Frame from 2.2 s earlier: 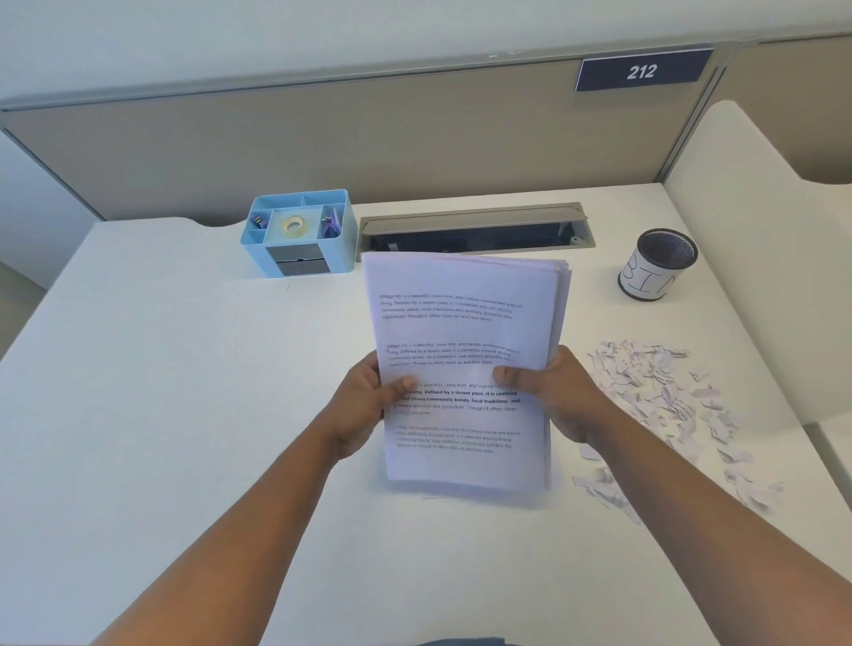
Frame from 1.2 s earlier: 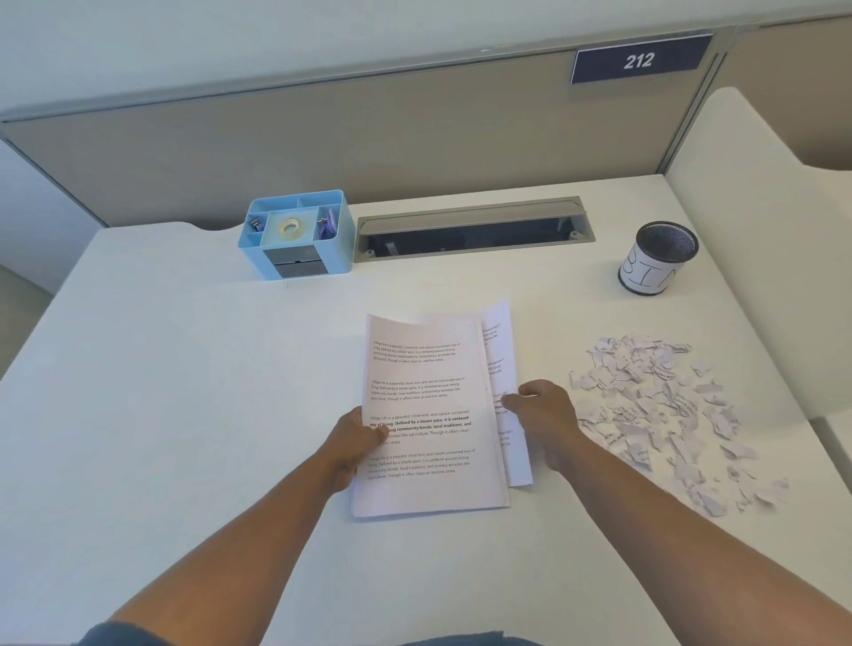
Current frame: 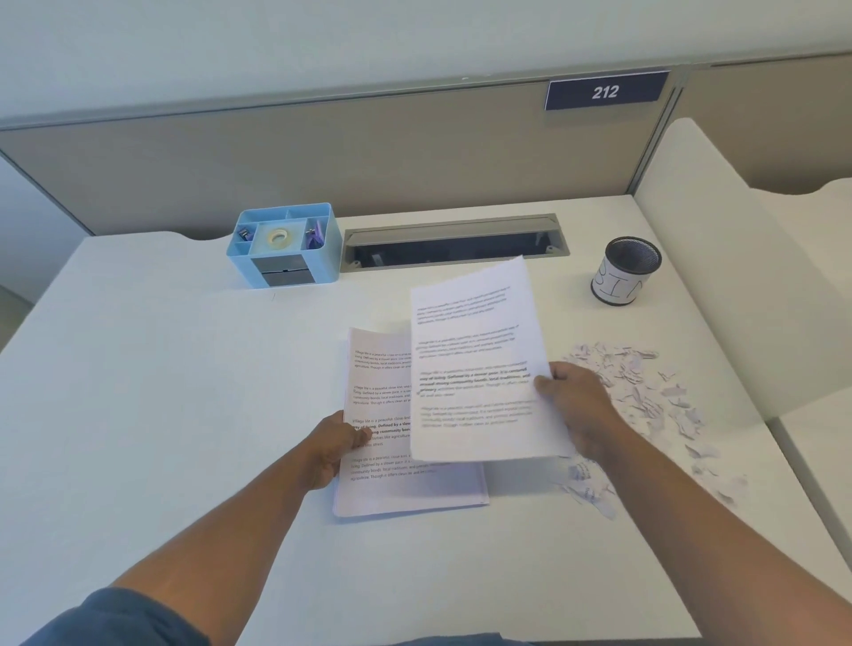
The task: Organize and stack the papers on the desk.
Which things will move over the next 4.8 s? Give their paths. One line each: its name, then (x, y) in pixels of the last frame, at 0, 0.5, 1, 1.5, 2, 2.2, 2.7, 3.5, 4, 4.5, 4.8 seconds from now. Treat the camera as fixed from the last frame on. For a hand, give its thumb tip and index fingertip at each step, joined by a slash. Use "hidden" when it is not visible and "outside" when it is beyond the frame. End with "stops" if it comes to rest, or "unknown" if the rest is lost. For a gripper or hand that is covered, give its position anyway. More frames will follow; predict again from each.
stack of printed papers: (395, 426) (408, 428) (410, 422) (397, 400) (302, 353) (263, 347) (257, 355) (265, 365) (261, 376) (250, 324) (277, 324)
single printed sheet: (482, 364) (418, 408) (408, 417) (392, 400) (265, 355) (207, 347) (172, 350) (186, 359) (190, 369) (198, 316) (229, 314)
left hand: (370, 440)/(375, 424) (375, 413)/(382, 417) (377, 430)/(373, 420) (355, 418)/(354, 405) (248, 382)/(254, 366) (209, 372)/(216, 356) (203, 350)/(200, 329) (220, 368)/(226, 351) (217, 363)/(229, 356) (227, 349)/(221, 330) (241, 355)/(237, 332)
right hand: (540, 385)/(527, 381) (472, 422)/(461, 417) (457, 429)/(454, 422) (442, 393)/(459, 369) (340, 371)/(334, 352) (305, 364)/(300, 352) (279, 374)/(289, 347) (284, 387)/(288, 354) (287, 377)/(295, 358) (282, 372)/(292, 349) (316, 367)/(318, 345)

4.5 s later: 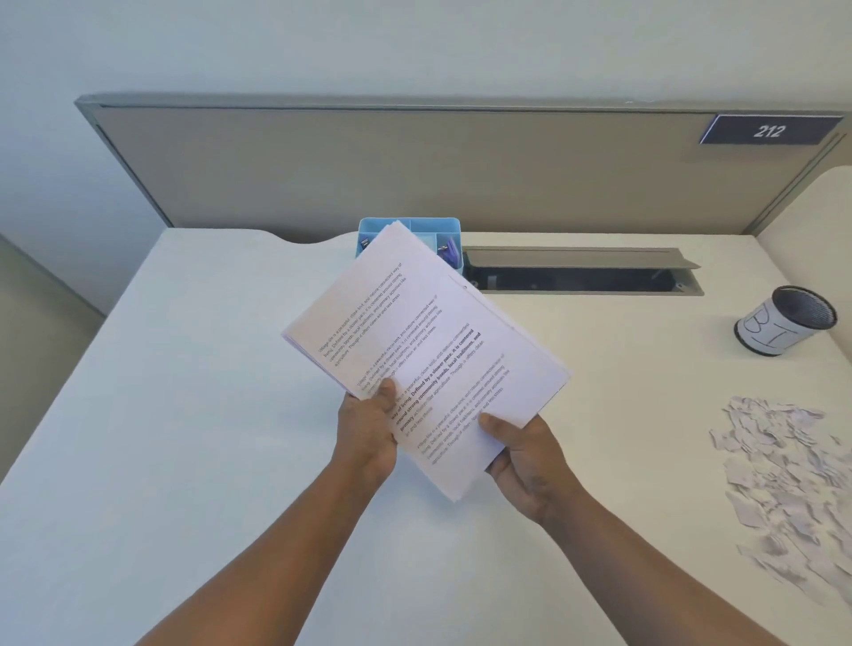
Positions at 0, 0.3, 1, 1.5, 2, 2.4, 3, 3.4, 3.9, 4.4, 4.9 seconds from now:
stack of printed papers: (427, 357) (453, 358) (459, 397) (457, 388) (462, 391) (463, 401) stops
single printed sheet: (427, 357) (453, 358) (459, 399) (457, 392) (462, 394) (463, 404) stops
left hand: (396, 383)/(388, 360) (410, 390)/(399, 362) (364, 418)/(366, 390) (364, 400)/(367, 381) (376, 407)/(378, 391) (380, 412)/(372, 388) (368, 427)/(386, 404) (372, 426)/(388, 405) (372, 420)/(386, 395) (385, 419)/(386, 398) (391, 414)/(386, 392)
right hand: (478, 419)/(476, 389) (505, 413)/(502, 387) (534, 416)/(528, 390) (524, 410)/(521, 389) (524, 421)/(524, 393) (530, 425)/(526, 394) (538, 431)/(524, 398) (535, 433)/(524, 397) stops

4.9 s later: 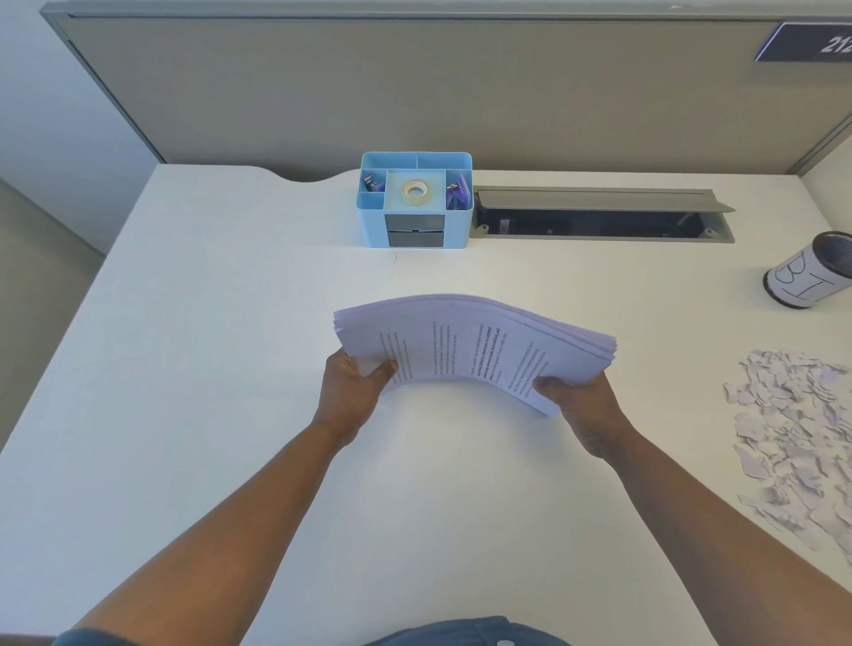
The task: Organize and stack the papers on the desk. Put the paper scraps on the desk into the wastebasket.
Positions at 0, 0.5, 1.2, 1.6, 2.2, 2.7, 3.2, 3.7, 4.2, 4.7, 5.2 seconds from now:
stack of printed papers: (473, 345) (471, 346) (464, 342) (447, 333) (408, 371) (417, 365) (416, 350) (414, 348) (398, 345) stops
single printed sheet: (473, 348) (471, 347) (463, 343) (447, 333) (408, 371) (414, 365) (413, 350) (411, 348) (398, 344) stops
left hand: (394, 361)/(389, 339) (379, 355)/(387, 334) (331, 342)/(355, 356) (390, 368)/(391, 351) (347, 377)/(358, 362) (361, 358)/(364, 348) (364, 344)/(352, 334) (366, 338)/(350, 334) (502, 369)/(496, 353) (696, 420)/(693, 400) (711, 385)/(701, 356)
right hand: (537, 382)/(532, 342) (533, 384)/(530, 356) (499, 407)/(498, 373) (462, 403)/(469, 375) (472, 394)/(466, 393) (463, 370)/(462, 364) (460, 354)/(464, 348) (461, 353)/(469, 350) (583, 406)/(583, 396) (827, 432)/(815, 422) outside

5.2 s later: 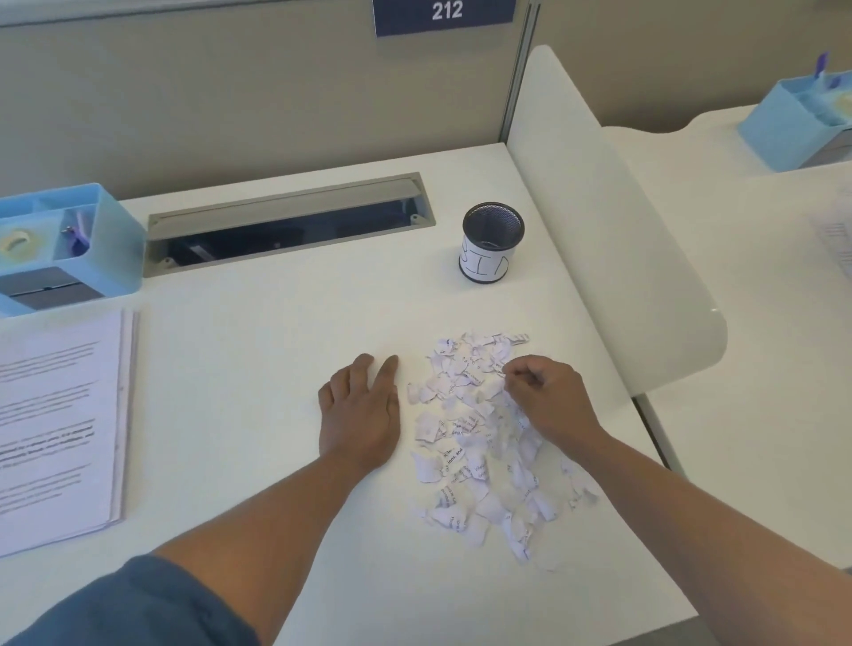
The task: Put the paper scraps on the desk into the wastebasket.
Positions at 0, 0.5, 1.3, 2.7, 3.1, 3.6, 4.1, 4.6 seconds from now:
torn paper scrap: hidden hidden hidden (439, 360) (441, 375) (472, 314) (489, 235) hidden
right hand: (514, 380)/(503, 378) (469, 355)/(459, 338) (458, 361)/(448, 369) (445, 347)/(431, 320) (455, 378)/(438, 378) (478, 313)/(468, 314) (509, 226)/(490, 213) (444, 361)/(437, 338)

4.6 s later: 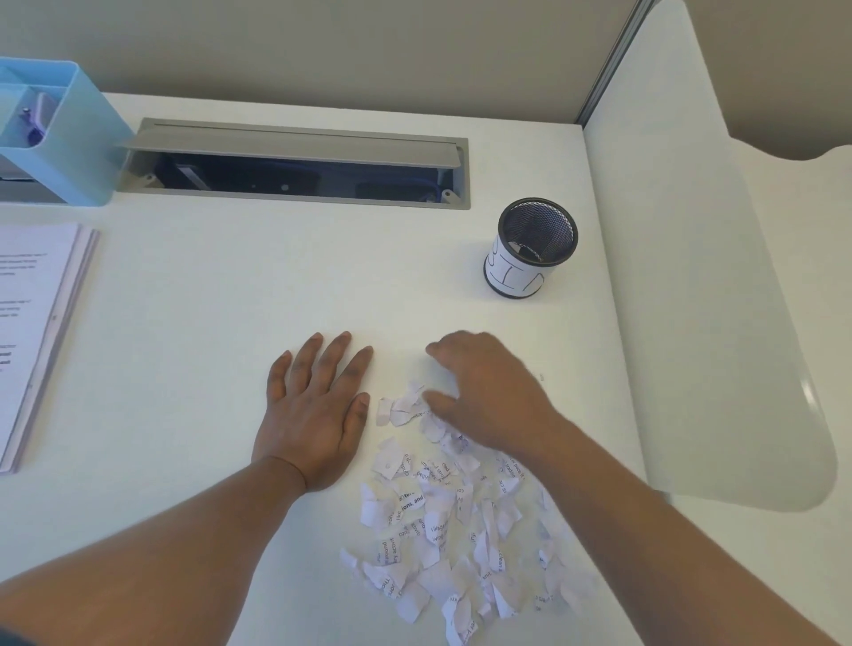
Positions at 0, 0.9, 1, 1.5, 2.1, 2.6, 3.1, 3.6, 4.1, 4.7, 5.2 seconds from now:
torn paper scrap: (391, 412) (431, 387) (459, 363) (540, 223) hidden hidden hidden hidden hidden hidden hidden
torn paper scrap: hidden hidden hidden (505, 363) (505, 363) (504, 398) (520, 325) hidden hidden hidden hidden
torn paper scrap: hidden hidden hidden (463, 372) (463, 372) (463, 372) (463, 372) (463, 372) (463, 372) (472, 398) (448, 409)
right hand: (429, 386)/(430, 353) (438, 380)/(418, 381) (450, 363)/(433, 360) (542, 230)/(527, 214) (492, 369)/(493, 331) (505, 403)/(499, 403) (521, 312)/(526, 312) (556, 244)/(550, 240) (446, 437)/(449, 366) (483, 400)/(475, 410) (449, 410)/(441, 408)

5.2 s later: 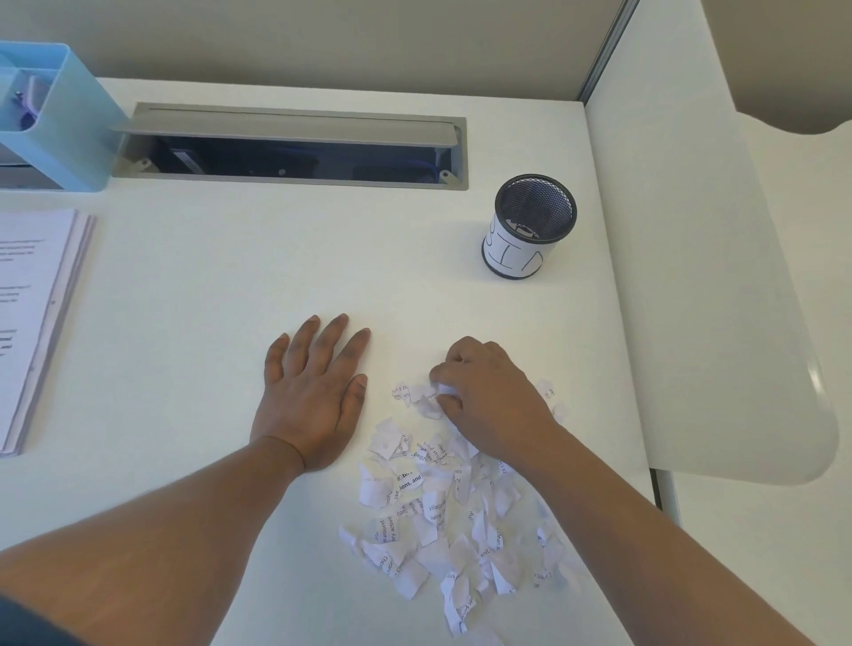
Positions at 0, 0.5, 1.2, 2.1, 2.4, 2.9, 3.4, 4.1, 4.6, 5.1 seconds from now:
torn paper scrap: (446, 390) (469, 346) hidden hidden hidden hidden hidden hidden hidden hidden
torn paper scrap: hidden hidden (535, 390) (520, 377) (533, 277) (539, 194) hidden hidden hidden hidden
left hand: (353, 375)/(357, 331) (353, 374)/(357, 332) (353, 375)/(357, 333) (354, 375)/(357, 333) (353, 374)/(357, 332) (353, 375)/(357, 333) (353, 376)/(357, 334) (354, 376)/(357, 333) (355, 376)/(357, 335) (505, 409)/(498, 376)
right hand: (446, 390)/(439, 389) (475, 331)/(471, 327) (570, 213)/(553, 191) (516, 374)/(501, 379) (535, 275)/(527, 274) (539, 194)/(521, 175) (562, 309)/(550, 299) (561, 346)/(545, 315) (565, 346)/(549, 309) (572, 345)/(553, 311)

